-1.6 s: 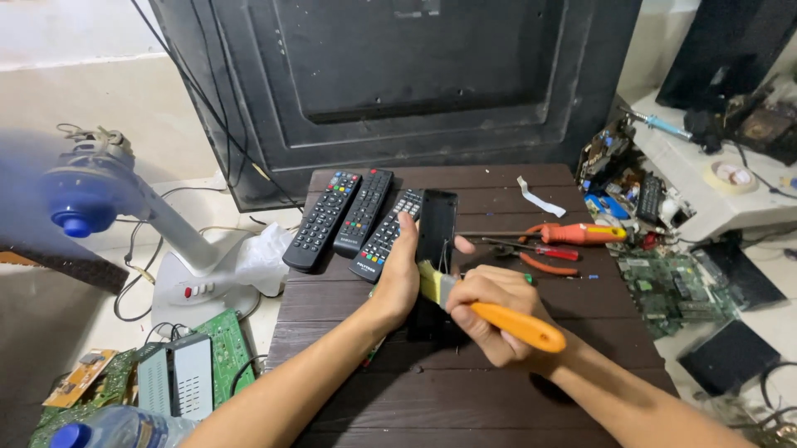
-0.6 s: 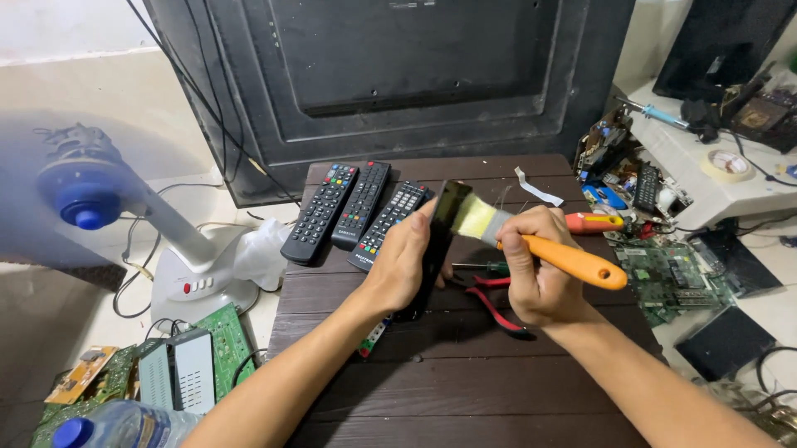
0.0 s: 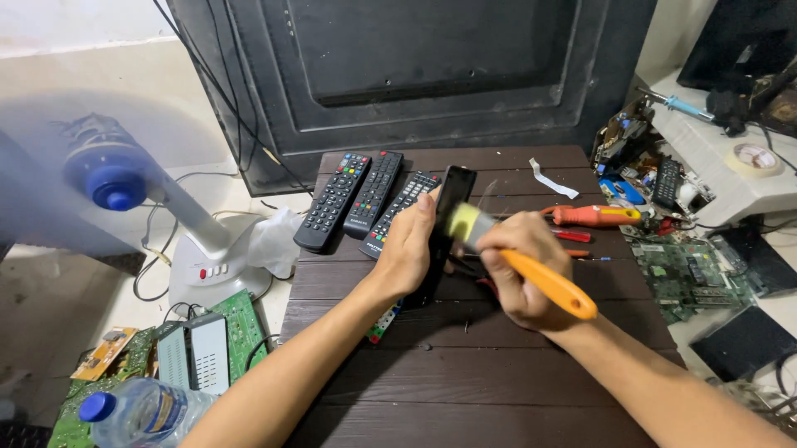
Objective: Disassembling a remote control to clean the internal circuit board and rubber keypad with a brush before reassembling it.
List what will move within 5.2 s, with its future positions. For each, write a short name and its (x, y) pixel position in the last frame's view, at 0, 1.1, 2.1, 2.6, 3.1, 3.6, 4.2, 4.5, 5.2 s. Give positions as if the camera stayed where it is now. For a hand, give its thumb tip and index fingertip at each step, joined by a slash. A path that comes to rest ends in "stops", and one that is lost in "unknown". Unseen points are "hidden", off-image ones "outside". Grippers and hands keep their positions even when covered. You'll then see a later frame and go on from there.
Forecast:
orange-handled paintbrush: (518, 261) (472, 307) (491, 275) (491, 271) (500, 278) (486, 287) (493, 279) stops
black remote back shell: (441, 234) (414, 227) (424, 235) (429, 240) (430, 241) (432, 240) (435, 239) stops
left hand: (423, 190)/(469, 189) (377, 177)/(426, 169) (389, 182)/(434, 172) (401, 185)/(448, 181) (402, 186)/(452, 182) (404, 186)/(453, 185) (408, 186)/(454, 182) (408, 189)/(455, 185) (416, 192)/(463, 187)
right hand: (483, 251)/(479, 251) (437, 310)/(442, 310) (453, 276)/(448, 262) (458, 264)/(447, 254) (463, 269)/(460, 261) (451, 287)/(443, 276) (461, 273)/(449, 244) (464, 271)/(453, 249) (460, 272)/(457, 245)

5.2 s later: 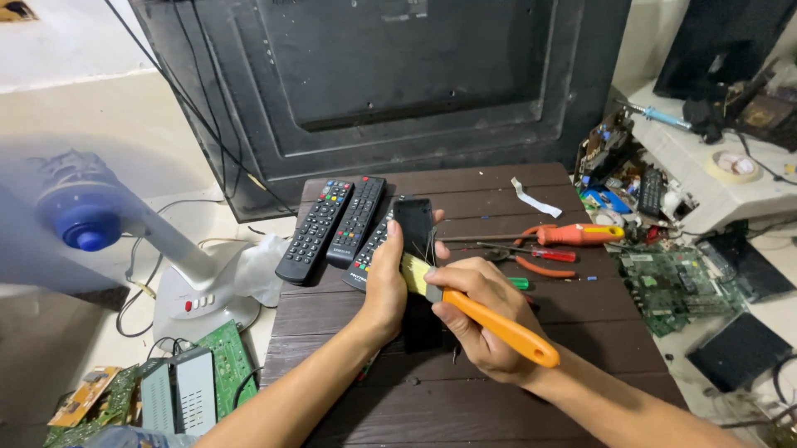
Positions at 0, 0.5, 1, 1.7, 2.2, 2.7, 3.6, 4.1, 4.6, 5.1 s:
orange-handled paintbrush: (473, 310) (473, 308) (471, 310) (482, 320) (536, 271) (498, 307) (472, 336) (477, 331) (490, 293) (422, 202)
left hand: (391, 222)/(440, 213) (392, 221)/(440, 212) (391, 222)/(438, 215) (377, 222)/(449, 210) (386, 221)/(452, 254) (392, 225)/(459, 236) (391, 224)/(453, 247) (394, 222)/(458, 255) (398, 225)/(447, 256) (379, 211)/(431, 221)
right hand: (436, 306)/(432, 278) (435, 306)/(430, 277) (433, 310)/(426, 284) (437, 316)/(436, 303) (493, 253)/(487, 250) (452, 297)/(448, 291) (435, 330)/(437, 328) (442, 324)/(446, 326) (455, 293)/(452, 294) (392, 220)/(413, 236)

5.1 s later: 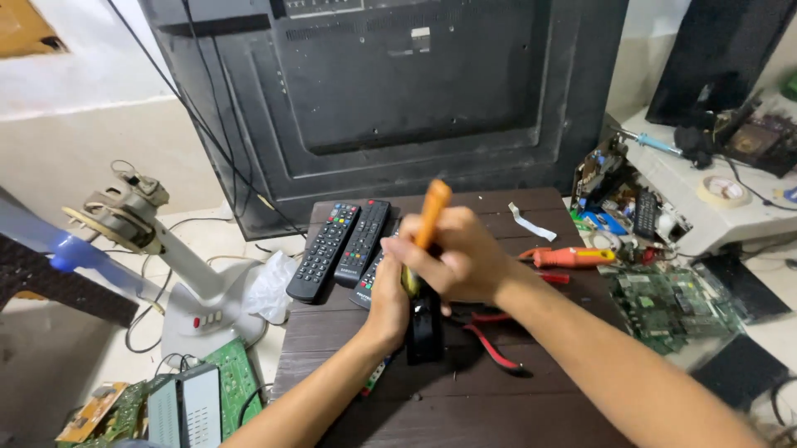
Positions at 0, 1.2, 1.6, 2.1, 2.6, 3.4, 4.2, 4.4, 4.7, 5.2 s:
orange-handled paintbrush: (425, 234) (495, 120) (493, 119) (510, 103) (508, 106) (476, 166) (526, 152) (525, 155) (526, 156) (536, 120)
black remote back shell: (425, 306) (426, 167) (431, 166) (431, 164) (438, 172) (409, 155) (442, 346) (430, 355) stops
long green circuit board with brown back: hidden (407, 275) (407, 275) (407, 275) (407, 275) (407, 275) (407, 275) (407, 275) (405, 282) (416, 222)
left hand: (384, 239)/(432, 249) (396, 107)/(445, 126) (407, 106)/(443, 133) (402, 99)/(449, 113) (411, 103)/(455, 127) (376, 99)/(414, 88) (469, 319)/(447, 261) (441, 286)/(411, 246) (394, 339)/(372, 313) (383, 276)/(385, 276)
right hand: (397, 250)/(416, 264) (454, 137)/(438, 121) (460, 134)/(449, 127) (463, 116)/(449, 93) (461, 111)/(459, 105) (447, 180)/(447, 201) (488, 157)/(515, 182) (489, 159)/(519, 178) (490, 161)/(518, 178) (483, 140)/(484, 136)

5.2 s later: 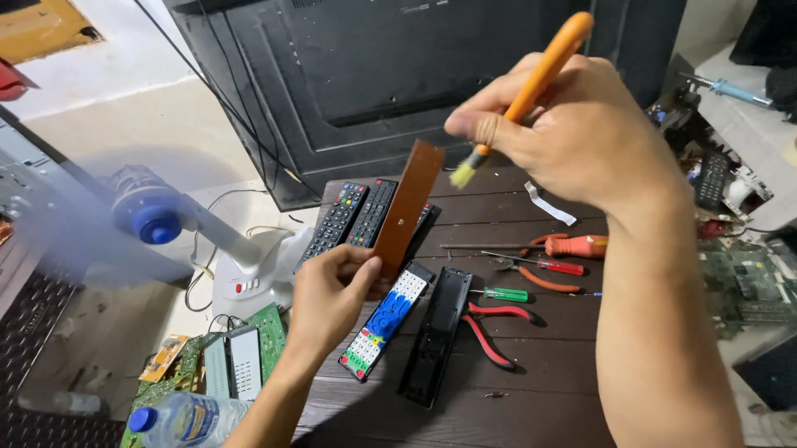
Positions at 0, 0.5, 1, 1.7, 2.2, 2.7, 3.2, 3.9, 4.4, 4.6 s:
orange-handled paintbrush: (521, 105) (457, 145) (466, 134) (453, 271) stops
black remote back shell: (435, 335) (435, 335) (435, 335) (435, 335) (435, 335) (430, 327) (384, 279) (370, 270) stops
long green circuit board with brown back: (407, 212) (413, 186) (386, 197) (383, 230) (409, 163) (427, 170) (377, 228) (365, 265) (358, 270) (359, 268)
left hand: (376, 266)/(381, 264) (395, 242)/(400, 243) (386, 255)/(393, 244) (370, 254)/(414, 267) (443, 309)/(410, 302) (443, 321)/(434, 298) (339, 238)/(388, 236) (315, 234)/(376, 219) stops
right hand: (461, 130)/(465, 123) (411, 176)/(408, 175) (429, 138)/(441, 141) (446, 236)/(452, 219) (436, 153)/(423, 151) (445, 150)/(438, 139) (362, 213)/(369, 181) (353, 257)/(384, 244) (343, 258)/(372, 251) (339, 255)/(373, 248)

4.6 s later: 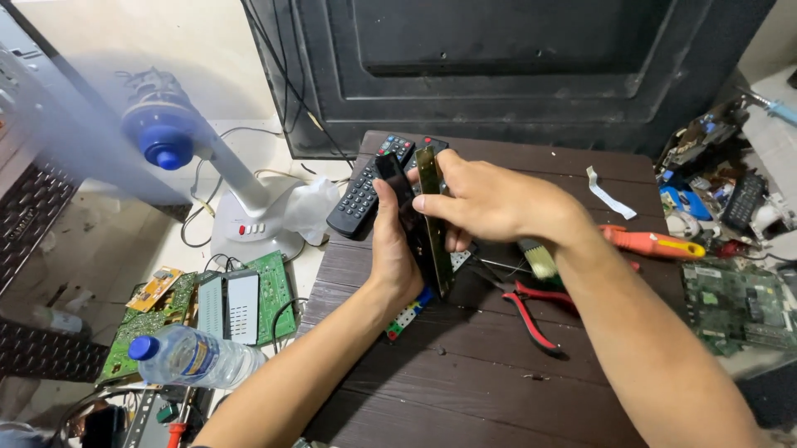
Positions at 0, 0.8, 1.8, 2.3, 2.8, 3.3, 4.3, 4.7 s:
black remote back shell: (412, 229) (436, 222) (463, 209) (502, 178) (460, 221) (393, 199) (411, 199) (460, 217)
long green circuit board with brown back: (435, 219) (437, 219) (463, 208) (502, 178) (460, 221) (393, 199) (412, 198) (461, 217)
remote front cover with colourful rubber keypad: (420, 300) (420, 300) (420, 300) (420, 300) (420, 300) (420, 300) (446, 276) (505, 233)
left hand: (377, 178)/(435, 170) (398, 177)/(463, 200) (464, 213)/(470, 205) (497, 252)/(514, 235) (475, 228)/(486, 200) (406, 185)/(402, 147) (379, 161)/(439, 149) (427, 178)/(482, 171)
right hand: (408, 202)/(438, 201) (431, 207)/(453, 197) (474, 157)/(465, 151) (519, 114)/(511, 108) (468, 161)/(456, 154) (467, 248)/(456, 235) (495, 265)/(502, 256) (499, 216)/(514, 195)

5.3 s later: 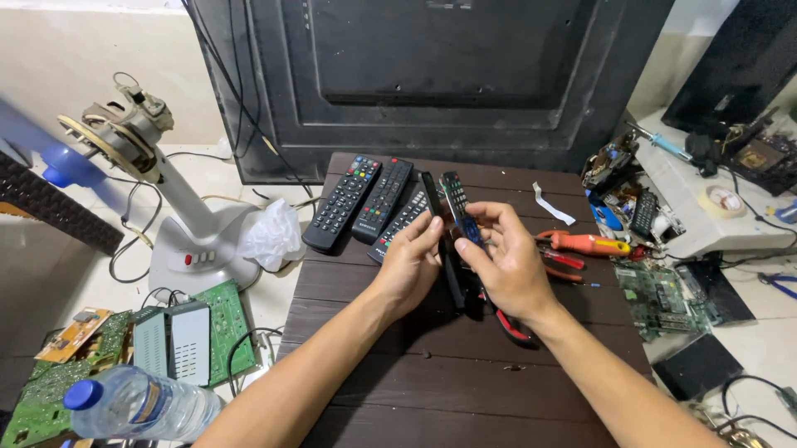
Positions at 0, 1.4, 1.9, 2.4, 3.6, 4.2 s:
black remote back shell: (442, 241) (441, 234) (440, 250) (433, 238) (433, 213) (422, 208)
remote front cover with colourful rubber keypad: (466, 231) (452, 231) (450, 246) (444, 234) (447, 207) (443, 210)
left hand: (442, 219)/(453, 204) (438, 221)/(460, 223) (398, 197)/(411, 191) (377, 192)/(394, 188) (399, 203)/(386, 187) (441, 222)/(432, 225)
right hand: (456, 243)/(465, 208) (439, 266)/(441, 215) (444, 273)/(425, 232) (463, 244)/(461, 224) (501, 215)/(483, 210) (493, 225)/(482, 201)

